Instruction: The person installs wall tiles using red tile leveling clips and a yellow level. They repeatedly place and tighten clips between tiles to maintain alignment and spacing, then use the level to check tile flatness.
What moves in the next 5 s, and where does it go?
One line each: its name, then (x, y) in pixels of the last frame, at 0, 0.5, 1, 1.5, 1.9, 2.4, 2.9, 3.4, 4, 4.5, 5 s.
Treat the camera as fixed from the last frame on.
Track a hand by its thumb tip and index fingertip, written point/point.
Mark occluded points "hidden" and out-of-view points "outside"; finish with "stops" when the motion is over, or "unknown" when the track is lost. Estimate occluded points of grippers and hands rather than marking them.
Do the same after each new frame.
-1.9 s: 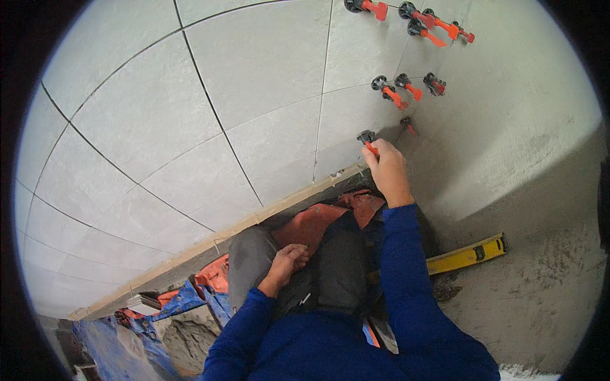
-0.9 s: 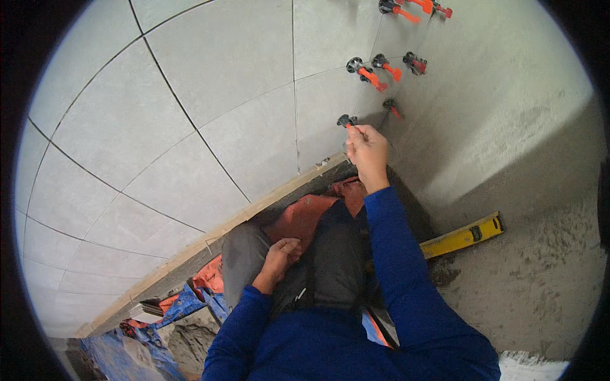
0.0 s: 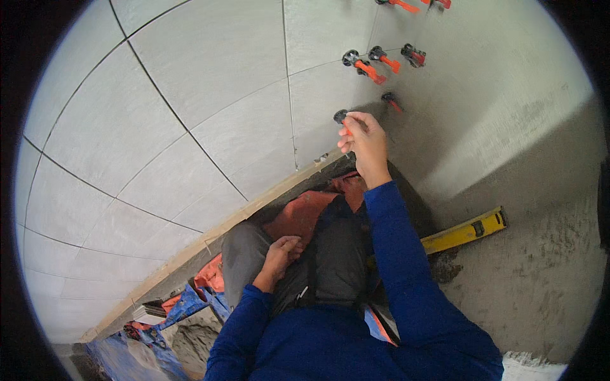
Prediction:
left hand: (294, 240)/(299, 239) (292, 240)/(297, 239) (291, 239)/(296, 238) (293, 240)/(298, 240) (293, 240)/(298, 239) (293, 240)/(298, 239) (293, 240)/(298, 239) (293, 239)/(298, 238) (291, 240)/(296, 240) (328, 112)/(341, 126) (325, 125)/(333, 140)
right hand: (347, 119)/(347, 116) (347, 121)/(346, 121) (348, 121)/(347, 125) (347, 120)/(344, 123) (345, 115)/(342, 124) (345, 121)/(344, 117) (348, 116)/(345, 117) (343, 130)/(350, 125) (344, 126)/(350, 125) (342, 124)/(339, 134) (343, 122)/(340, 130)

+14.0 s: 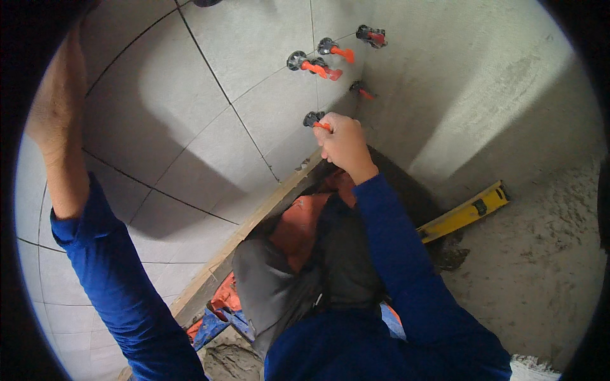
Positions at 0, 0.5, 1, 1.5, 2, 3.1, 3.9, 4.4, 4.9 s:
black tile leveling clip with orange-red handle: (317, 123) (319, 122) (308, 133) (246, 205) (233, 256) (222, 295) outside hidden hidden
right hand: (316, 129)/(321, 132) (325, 128)/(329, 125) (311, 144)/(310, 144) (255, 207)/(256, 201) (241, 261)/(241, 259) (235, 301)/(238, 298) (264, 233)/(259, 227) (333, 131)/(333, 131) (331, 124)/(329, 129)

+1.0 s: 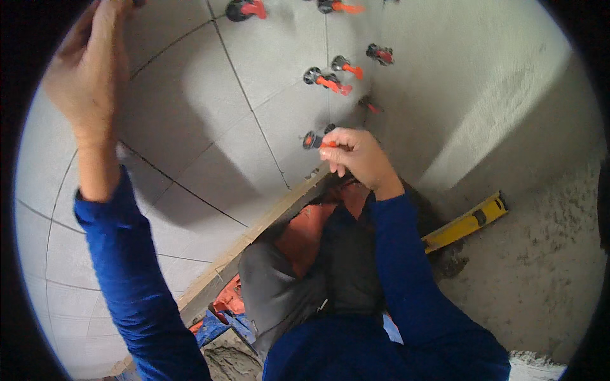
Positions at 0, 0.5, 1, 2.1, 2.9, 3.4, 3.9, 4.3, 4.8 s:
black tile leveling clip with orange-red handle: (319, 143) (259, 205) (242, 254) (229, 290) outside hidden hidden hidden hidden
left hand: (119, 18)/(126, 4) (240, 210)/(243, 215) (200, 275)/(210, 274) (208, 289)/(214, 288) outside (214, 356)/(221, 351) (275, 212)/(286, 217) (330, 121)/(336, 131) (328, 126)/(338, 132)
right hand: (322, 153)/(320, 152) (267, 208)/(268, 202) (250, 259)/(250, 257) (240, 297)/(243, 295) (272, 236)/(268, 230) (342, 142)/(342, 142) (340, 136)/(339, 141) (339, 134)/(334, 145) (340, 134)/(332, 148)

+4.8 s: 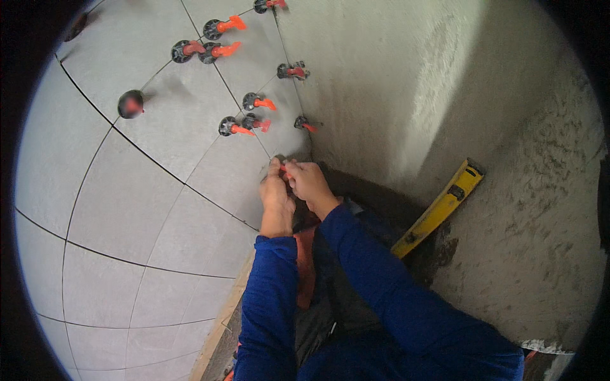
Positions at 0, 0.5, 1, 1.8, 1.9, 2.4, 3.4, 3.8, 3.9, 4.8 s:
left hand: (274, 158)/(286, 160) (277, 170)/(286, 176) (271, 160)/(282, 159) (276, 167)/(287, 166) (276, 176)/(289, 174) (288, 283)/(298, 279) stops
right hand: (288, 163)/(285, 179) (287, 163)/(284, 176) (284, 162)/(280, 171) (287, 163)/(285, 171) (287, 163)/(285, 172) (284, 169)/(284, 169) (284, 170)/(287, 169) (289, 168)/(288, 162) (289, 169)/(288, 162) (287, 171)/(287, 167)

